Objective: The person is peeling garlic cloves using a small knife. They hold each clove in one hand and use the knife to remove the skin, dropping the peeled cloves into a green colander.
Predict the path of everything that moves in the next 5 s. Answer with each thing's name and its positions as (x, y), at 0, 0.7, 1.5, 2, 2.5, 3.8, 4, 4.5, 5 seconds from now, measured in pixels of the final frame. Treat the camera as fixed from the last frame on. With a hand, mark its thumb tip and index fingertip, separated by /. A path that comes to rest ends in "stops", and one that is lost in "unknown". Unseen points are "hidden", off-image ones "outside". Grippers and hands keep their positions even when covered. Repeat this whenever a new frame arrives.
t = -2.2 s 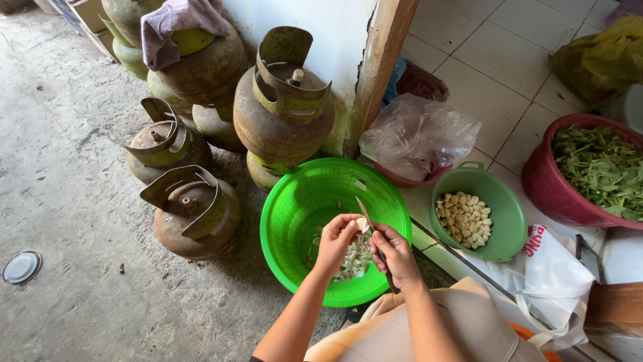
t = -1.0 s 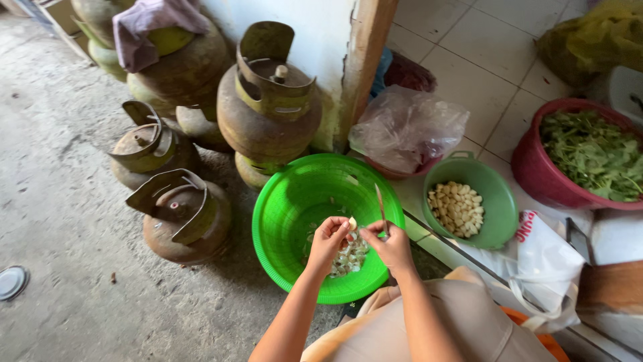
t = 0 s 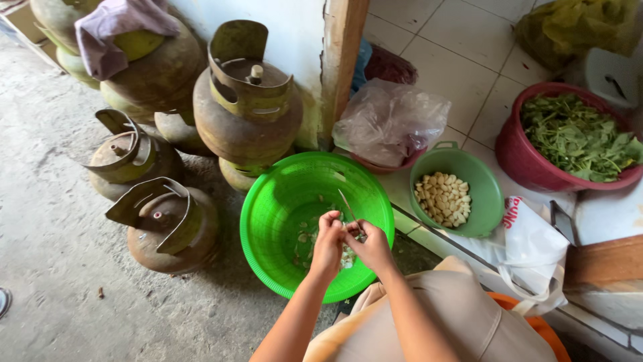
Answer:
small knife: (354, 216) (353, 215) (318, 216) (292, 217) (305, 219) (330, 227) (330, 228) (334, 223) (343, 226)
garlic clove with brownish skin: (338, 224) (345, 230) (314, 226) (285, 229) (290, 230) (327, 231) (328, 232) (334, 229) (339, 226)
left hand: (335, 223)/(336, 214) (347, 228)/(345, 221) (304, 213)/(310, 210) (277, 223)/(285, 214) (272, 220)/(276, 209) (325, 226)/(327, 230) (325, 226)/(327, 231) (332, 227)/(333, 232) (338, 228)/(336, 229)
right hand: (344, 233)/(347, 231) (352, 232)/(351, 231) (324, 227)/(322, 227) (287, 233)/(291, 231) (299, 237)/(304, 236) (338, 240)/(333, 223) (339, 241)/(334, 226) (342, 233)/(338, 229) (347, 228)/(345, 230)

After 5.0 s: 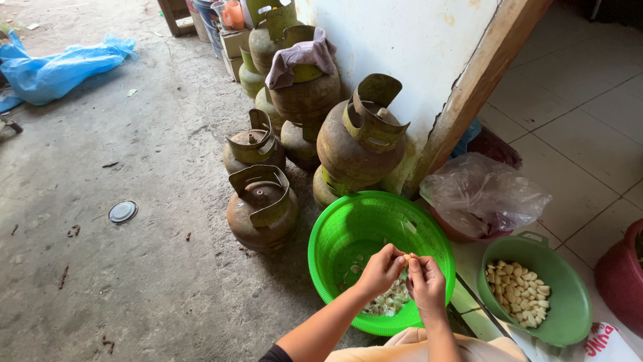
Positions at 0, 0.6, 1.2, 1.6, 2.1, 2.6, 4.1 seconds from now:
small knife: (410, 259) (408, 259) (423, 261) (404, 256) stops
right hand: (413, 263)/(410, 264) (413, 264)/(411, 271) (429, 265)/(424, 272) (408, 265)/(404, 253) stops

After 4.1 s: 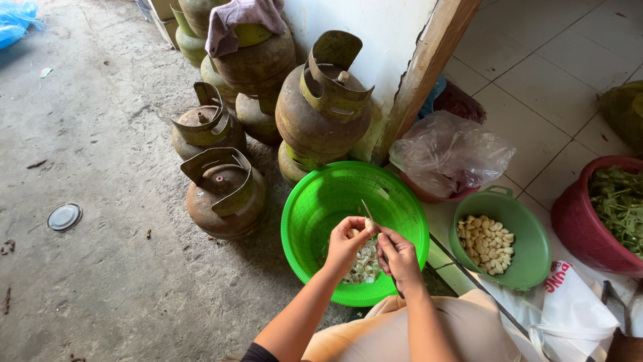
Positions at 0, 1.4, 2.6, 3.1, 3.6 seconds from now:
small knife: (375, 225) (397, 225) (378, 227) (393, 221) (398, 223)
right hand: (380, 237)/(372, 226) (398, 232)/(393, 219) (385, 239)/(377, 228) (395, 234)/(390, 220) (400, 234)/(395, 221)

